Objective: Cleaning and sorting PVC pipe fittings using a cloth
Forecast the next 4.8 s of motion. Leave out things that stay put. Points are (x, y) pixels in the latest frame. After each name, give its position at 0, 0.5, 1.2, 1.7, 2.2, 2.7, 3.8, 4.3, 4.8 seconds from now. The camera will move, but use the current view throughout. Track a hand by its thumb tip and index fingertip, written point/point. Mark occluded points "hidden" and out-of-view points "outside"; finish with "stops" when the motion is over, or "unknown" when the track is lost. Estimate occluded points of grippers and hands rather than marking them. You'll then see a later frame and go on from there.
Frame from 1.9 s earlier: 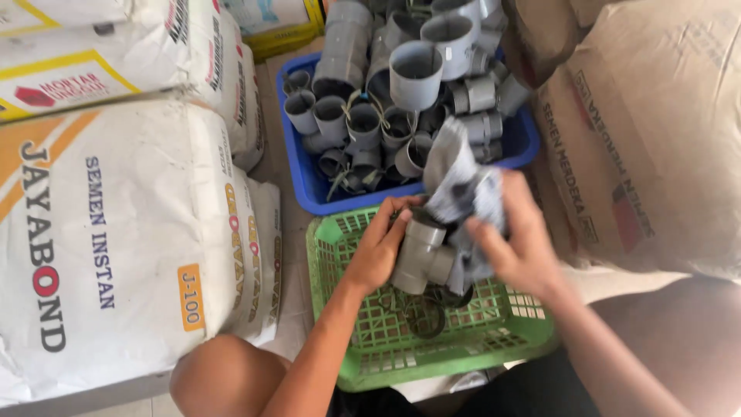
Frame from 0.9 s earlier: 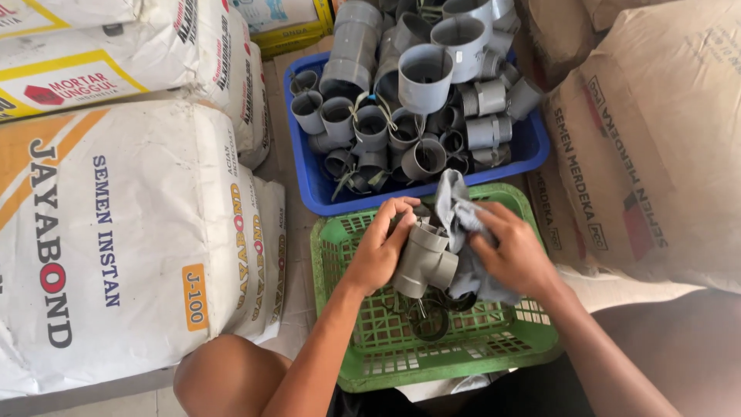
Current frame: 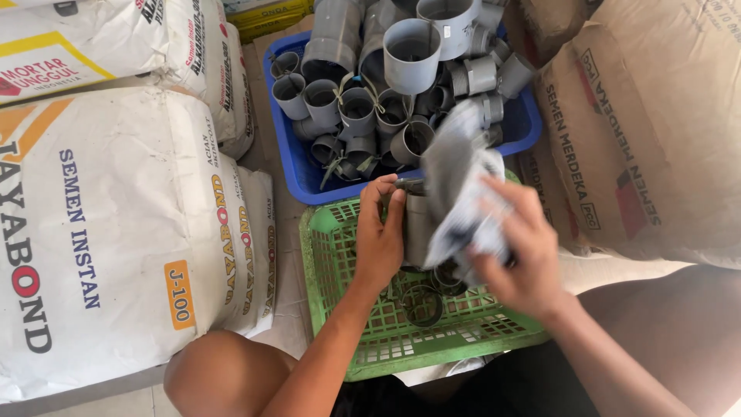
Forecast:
grey cloth: (463, 197) (429, 233) (459, 241) (512, 242) (508, 194) (514, 174) (519, 181) (488, 195) (477, 212)
bundle of grey PVC tee fittings: (419, 229) (424, 245) (429, 265) (431, 269) (450, 250) (434, 231) (443, 226) (441, 240) (430, 240)
left hand: (392, 190)/(401, 198) (417, 213)/(404, 193) (433, 229)/(426, 216) (409, 225)/(430, 231) (444, 248)/(444, 216) (425, 209)/(423, 201) (438, 233)/(426, 200) (437, 246)/(433, 202) (428, 239)/(422, 203)
right hand: (473, 243)/(476, 200) (435, 279)/(448, 188) (440, 258)/(442, 214) (517, 259)/(489, 210) (498, 174)/(503, 163) (521, 219)/(543, 154) (539, 157)/(541, 123) (487, 193)/(486, 153) (481, 210)/(475, 170)

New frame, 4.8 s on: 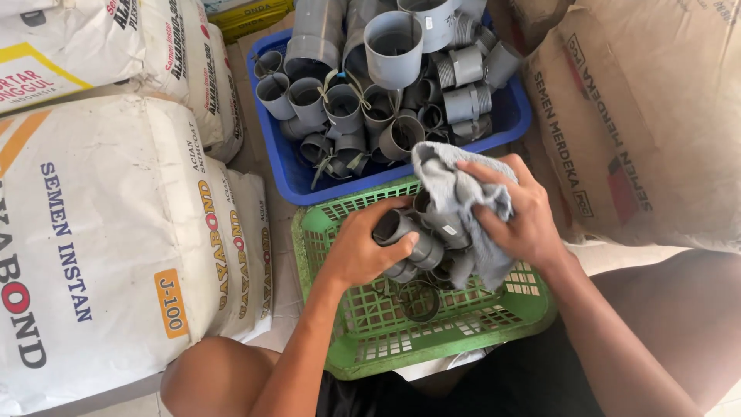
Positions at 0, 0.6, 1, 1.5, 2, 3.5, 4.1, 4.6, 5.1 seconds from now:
grey cloth: (467, 206) (421, 204) (414, 275) (408, 245) (446, 237) (462, 232) (398, 214) (404, 176) (377, 175)
bundle of grey PVC tee fittings: (421, 237) (427, 204) (375, 197) (389, 188) (393, 193) (420, 193) (440, 199) (476, 183) (468, 200)
left hand: (418, 237)/(412, 200) (415, 217)/(406, 181) (338, 186)/(364, 182) (377, 188)/(384, 191) (378, 193)/(402, 188) (404, 208)/(405, 178) (373, 189)/(388, 168) (418, 200)/(418, 200) (373, 189)/(366, 173)
right hand: (471, 204)/(463, 164) (441, 251)/(443, 184) (424, 306)/(402, 267) (418, 298)/(407, 243) (458, 255)/(448, 210) (480, 165)/(441, 165) (477, 187)/(429, 191) (529, 168)/(466, 168) (508, 165)/(467, 164)

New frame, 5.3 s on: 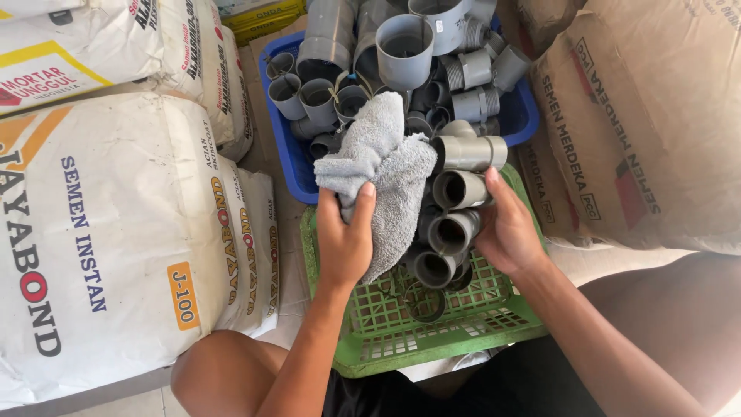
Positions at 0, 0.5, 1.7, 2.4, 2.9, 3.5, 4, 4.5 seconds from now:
grey cloth: (377, 180) (425, 192) (418, 195) (407, 214) (435, 218) (407, 172) (426, 202) (418, 207)
bundle of grey PVC tee fittings: (457, 206) (474, 199) (490, 192) (499, 181) (483, 200) (478, 195) (510, 172) (502, 183)
left hand: (367, 184)/(362, 172) (426, 246)/(443, 218) (470, 252)/(439, 231) (390, 203)/(406, 201) (456, 260)/(441, 232) (437, 221)/(442, 208) (444, 244)/(429, 240) (442, 254)/(421, 246)
right hand: (491, 173)/(466, 165) (503, 185)/(498, 170) (537, 171)/(531, 159) (557, 147)/(538, 162) (521, 167)/(525, 165) (520, 170)/(500, 167) (567, 154)/(555, 148) (550, 156)/(535, 144)

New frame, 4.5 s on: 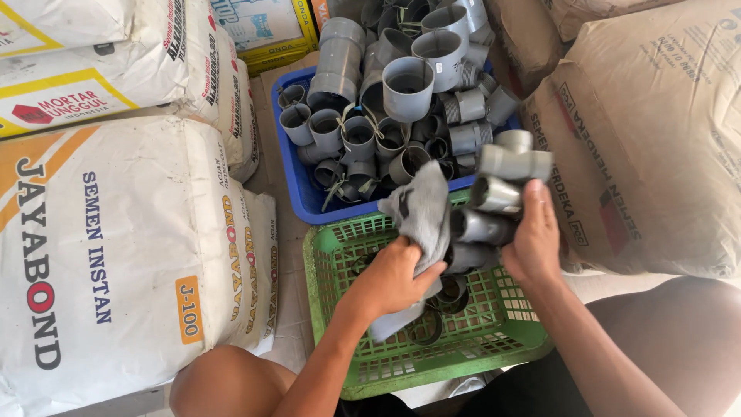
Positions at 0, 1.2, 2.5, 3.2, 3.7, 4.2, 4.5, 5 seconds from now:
grey cloth: (419, 226) (428, 244) (424, 239) (396, 201) (409, 215) (380, 208) (427, 177) (391, 187)
bundle of grey PVC tee fittings: (496, 206) (505, 198) (468, 225) (453, 232) (458, 230) (469, 219) (457, 256) (445, 257)
left hand: (441, 270)/(421, 263) (446, 267)/(447, 247) (455, 273)/(450, 254) (418, 225)/(423, 208) (440, 245)/(435, 218) (366, 205)/(390, 198) (436, 232)/(431, 222) (421, 227)/(420, 194)
right hand: (539, 183)/(526, 172) (556, 180)/(540, 172) (493, 202)/(486, 182) (485, 210)/(474, 190) (491, 212)/(481, 193) (496, 200)/(488, 177) (464, 230)/(461, 211) (441, 239)/(443, 207)

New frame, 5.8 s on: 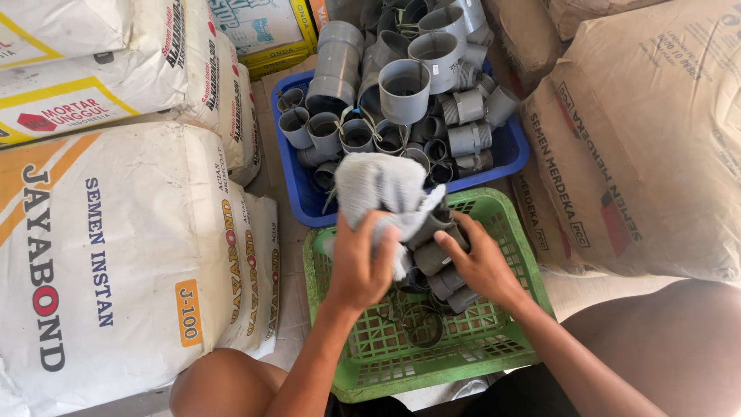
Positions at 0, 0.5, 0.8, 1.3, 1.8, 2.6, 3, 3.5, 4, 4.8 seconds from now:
grey cloth: (384, 199) (465, 229) (467, 232) (429, 204) (472, 185) (444, 216) (458, 275) (460, 246) (445, 231) (433, 231)
bundle of grey PVC tee fittings: (442, 257) (400, 247) (412, 213) (374, 215) (392, 231) (387, 233) (401, 246) (392, 242) (392, 239) (380, 237)
left hand: (392, 228)/(397, 222) (388, 215)/(360, 194) (431, 228)/(414, 207) (383, 204)/(373, 202) (364, 196)/(377, 185) (333, 201)/(363, 190) (374, 219)/(374, 207) (356, 202)/(380, 194) (358, 208)/(374, 188) (318, 205)/(355, 198)
right hand: (436, 235)/(441, 211) (462, 214)/(456, 194) (494, 204)/(478, 184) (528, 197)/(495, 176) (518, 181)/(515, 171) (459, 255)/(443, 224) (448, 287)/(426, 243) (472, 260)/(452, 250) (456, 273)/(437, 224) (450, 304)/(429, 247)

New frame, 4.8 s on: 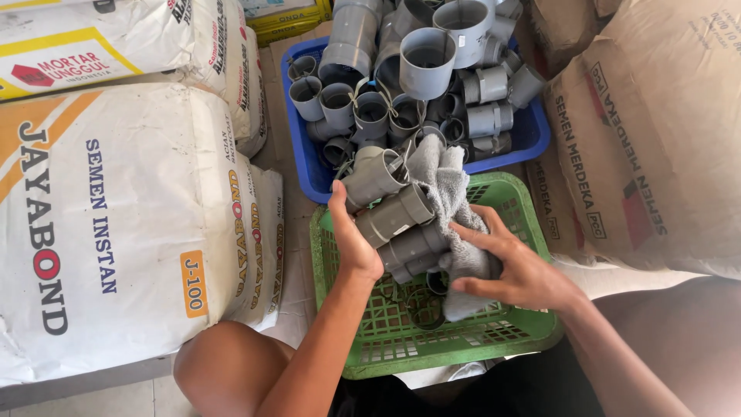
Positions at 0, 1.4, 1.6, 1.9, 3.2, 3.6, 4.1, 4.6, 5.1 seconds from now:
grey cloth: (452, 214) (506, 207) (498, 204) (502, 210) (473, 202) (491, 202) (500, 202) (462, 229) (498, 197)
bundle of grey PVC tee fittings: (396, 218) (446, 237) (444, 237) (447, 242) (370, 198) (424, 227) (407, 216) (399, 210) (427, 234)
left hand: (334, 181)/(371, 175) (427, 205)/(432, 188) (420, 201)/(420, 180) (445, 217)/(440, 195) (318, 160)/(343, 164) (416, 195)/(428, 185) (375, 170)/(395, 171) (369, 176)/(385, 169) (414, 200)/(419, 201)
right hand: (465, 290)/(447, 231) (514, 216)/(515, 207) (496, 240)/(494, 219) (478, 268)/(476, 236) (476, 255)/(465, 229) (491, 250)/(487, 260) (519, 204)/(512, 203) (473, 249)/(466, 233) (481, 260)/(469, 211)

